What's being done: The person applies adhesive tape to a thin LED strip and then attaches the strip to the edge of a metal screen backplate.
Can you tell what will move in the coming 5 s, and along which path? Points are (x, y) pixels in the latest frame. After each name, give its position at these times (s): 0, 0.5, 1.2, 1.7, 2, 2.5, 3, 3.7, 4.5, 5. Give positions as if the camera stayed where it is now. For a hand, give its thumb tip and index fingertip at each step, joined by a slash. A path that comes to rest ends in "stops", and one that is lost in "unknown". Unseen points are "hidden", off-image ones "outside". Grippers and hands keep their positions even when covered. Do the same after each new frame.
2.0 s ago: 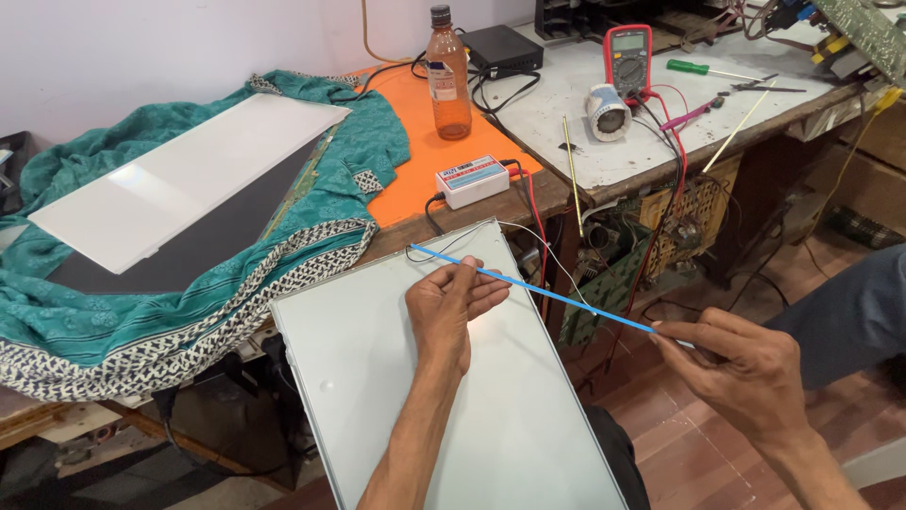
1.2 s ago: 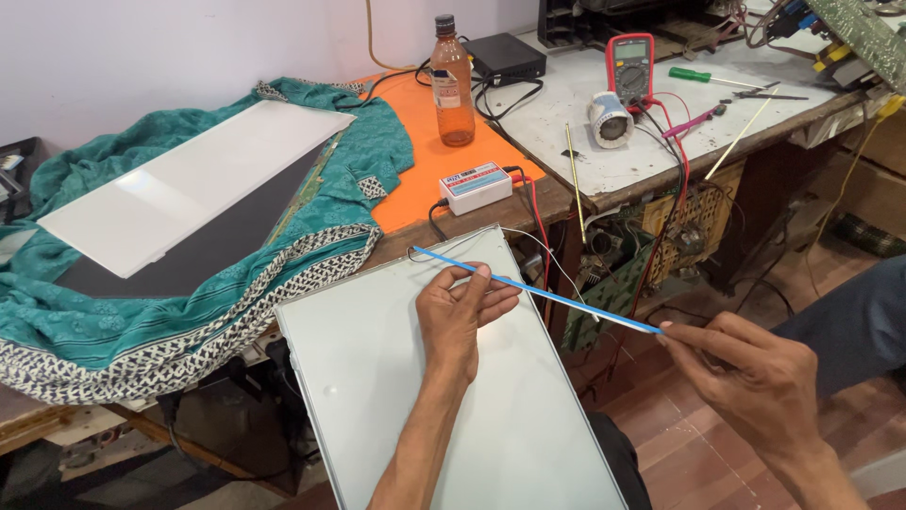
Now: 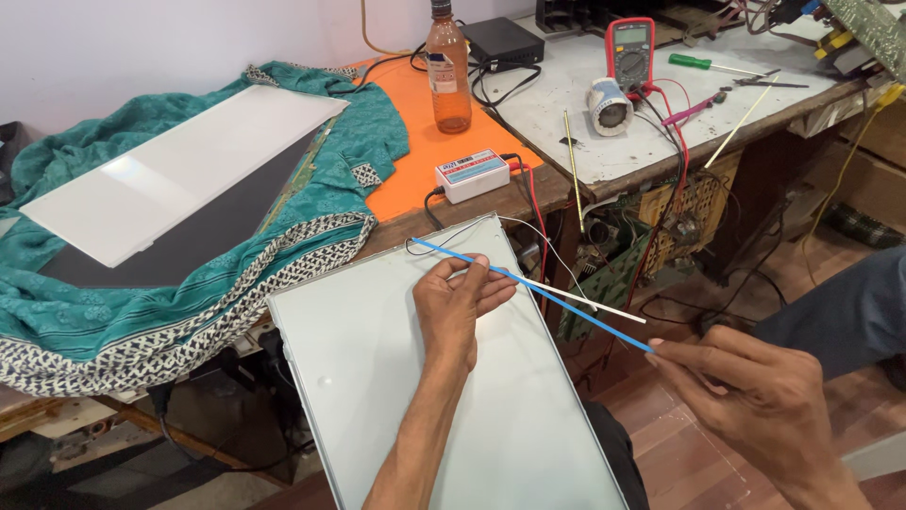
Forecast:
roll of blue adhesive tape: (641, 346) (625, 328) (644, 340) (643, 332) (642, 328) (683, 342) (683, 339) stops
right hand: (657, 361)/(663, 340) (646, 347)/(645, 325) (662, 357)/(669, 337) (662, 344)/(660, 328) (661, 342)/(660, 326) (662, 339)/(661, 322) stops

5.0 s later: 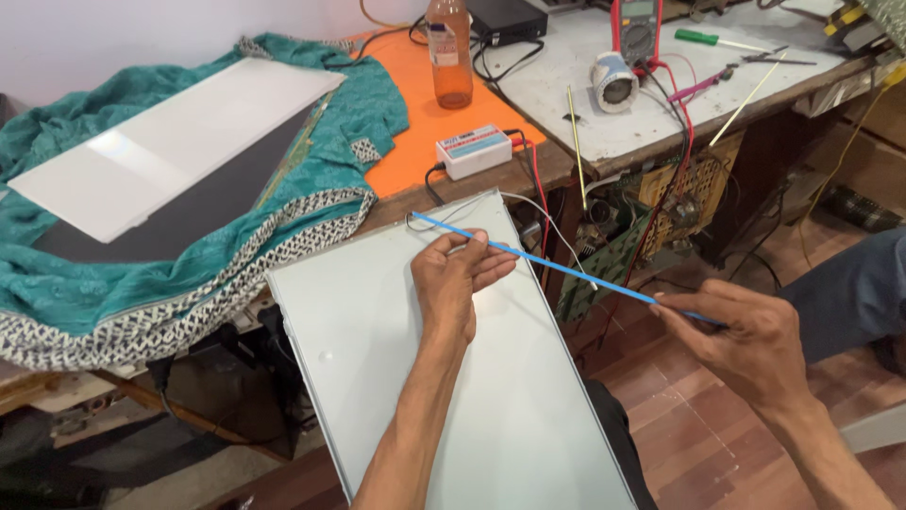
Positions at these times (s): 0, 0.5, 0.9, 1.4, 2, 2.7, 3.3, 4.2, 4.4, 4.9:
thin LED strip with wire: (532, 258) (534, 257) (536, 257) (534, 253) (533, 254) (532, 253) (530, 252) (520, 238) (520, 241) (529, 238)
roll of blue adhesive tape: (694, 316) (694, 315) (693, 314) (687, 310) (682, 311) (669, 317) (652, 316) (620, 313) (622, 316) (632, 322)
left hand: (481, 234)/(486, 240) (484, 233)/(489, 239) (486, 231)/(491, 238) (485, 228)/(490, 235) (483, 230)/(488, 236) (483, 229)/(487, 235) (483, 229)/(486, 234) (522, 242)/(512, 230) (511, 236)/(513, 234) (459, 207)/(461, 208)
right hand: (664, 311)/(663, 294) (662, 310)/(663, 295) (658, 307)/(659, 290) (650, 301)/(654, 289) (654, 301)/(653, 285) (651, 301)/(655, 278) (643, 292)/(639, 291) (621, 282)/(619, 289) (624, 285)/(622, 292) (639, 287)/(634, 296)

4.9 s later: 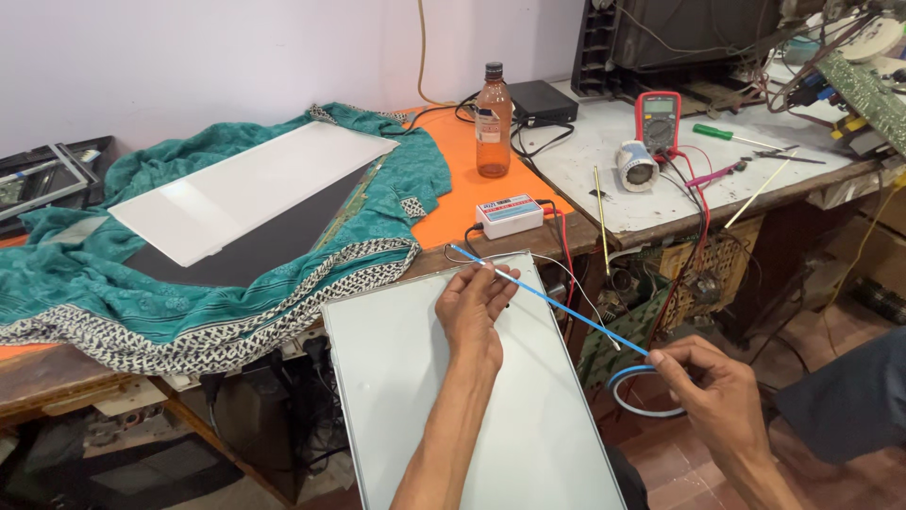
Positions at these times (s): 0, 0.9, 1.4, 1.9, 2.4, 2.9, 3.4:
thin LED strip with wire: (549, 300) (553, 308) (547, 300) (541, 302) (520, 304) (499, 317) (490, 313)
roll of blue adhesive tape: (647, 391) (650, 398) (640, 389) (626, 396) (587, 431) (542, 459) (532, 438)
left hand: (487, 265)/(488, 267) (451, 252)/(463, 257) (554, 302)/(558, 300) (575, 320)/(577, 319) (563, 347)/(559, 330) (527, 360)/(525, 334) (516, 355)/(508, 325)
right hand: (654, 357)/(649, 365) (658, 367)/(653, 374) (642, 356)/(639, 367) (632, 371)/(624, 371) (592, 406)/(578, 385) (581, 399)/(572, 369) (541, 400)/(530, 373)

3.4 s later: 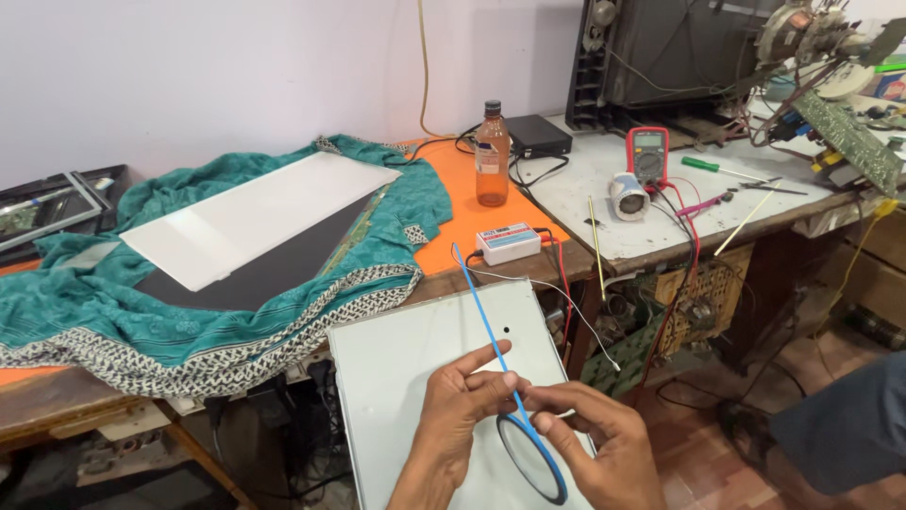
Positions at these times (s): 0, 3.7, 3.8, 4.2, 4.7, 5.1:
thin LED strip with wire: (490, 331) hidden (250, 471) (505, 364) (531, 341) (523, 338)
roll of blue adhesive tape: (531, 456) hidden hidden (524, 509) (554, 476) (562, 468)
dark metal scissors: (767, 186) (560, 203) (539, 203) (684, 337) (628, 420) (639, 428)
right hand: (540, 418)/(529, 391) (561, 212)/(569, 210) (542, 218)/(548, 219) (695, 356)/(681, 362) (627, 430)/(626, 438) (646, 441)/(641, 447)

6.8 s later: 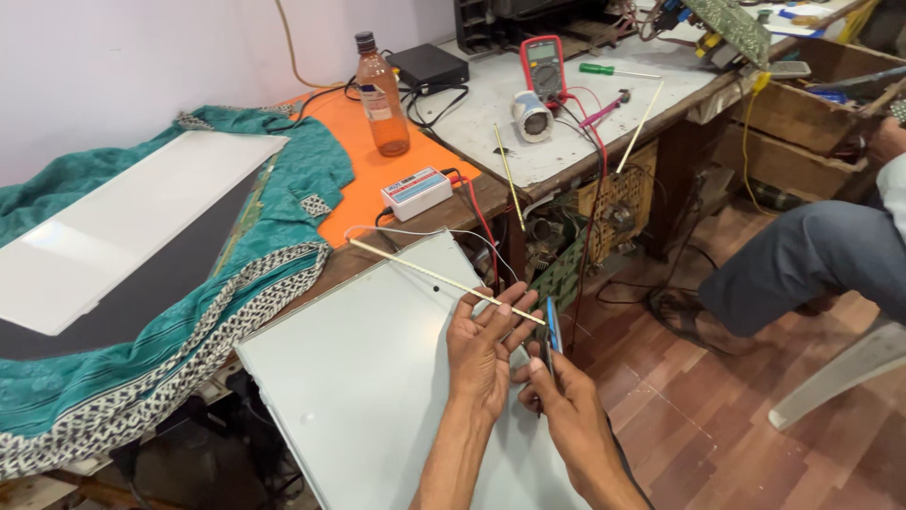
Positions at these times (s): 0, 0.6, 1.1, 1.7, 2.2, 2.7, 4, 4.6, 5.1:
roll of blue adhesive tape: (553, 331) (550, 330) (547, 330) (548, 329) (548, 328) (547, 329) (540, 338) (532, 341) (532, 341)
dark metal scissors: (548, 360) (533, 345) (532, 344) (532, 343) (533, 344) (533, 343) (537, 352) (525, 346) (524, 346)
left hand: (507, 304)/(492, 290) (501, 299)/(485, 284) (502, 299)/(486, 286) (503, 300)/(486, 287) (504, 298)/(488, 287) (507, 298)/(488, 286) (498, 306)/(481, 294) (492, 309)/(475, 296) (492, 310)/(475, 298)
right hand: (532, 361)/(520, 349) (532, 347)/(518, 369) (538, 337)/(522, 368) (536, 337)/(523, 367) (538, 337)/(527, 366) (537, 336)/(528, 364) (525, 347)/(513, 371) (517, 350)/(496, 357) (523, 350)/(501, 360)

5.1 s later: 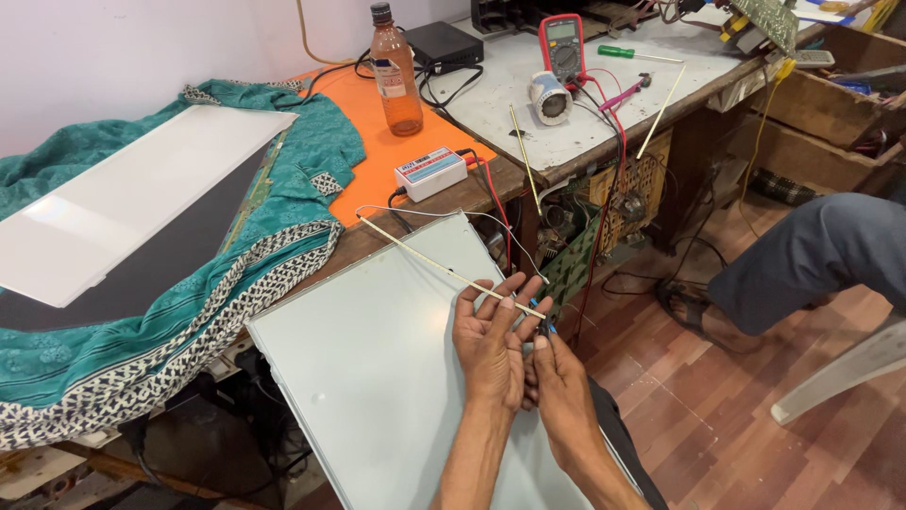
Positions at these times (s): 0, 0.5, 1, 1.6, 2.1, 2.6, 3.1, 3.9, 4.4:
roll of blue adhesive tape: (549, 329) (550, 328) (550, 332) (552, 336) (556, 356) (550, 359) (531, 385) stops
dark metal scissors: (539, 334) (539, 335) (540, 336) (539, 337) (536, 348) (518, 390) (505, 450) (538, 443) (589, 384)
left hand: (509, 297)/(492, 284) (512, 298)/(494, 285) (511, 300)/(493, 287) (508, 302)/(491, 287) (508, 307)/(490, 293) (496, 305)/(481, 290) (497, 306)/(484, 289) (499, 313)/(488, 297) (502, 315)/(491, 303)
right hand: (539, 338)/(516, 347) (540, 336)/(520, 350) (539, 341)/(515, 355) (544, 339)/(524, 369) (533, 349)/(512, 358) (533, 364)/(500, 364) (507, 447)/(482, 443) (554, 467)/(535, 440) (563, 398)/(584, 373)

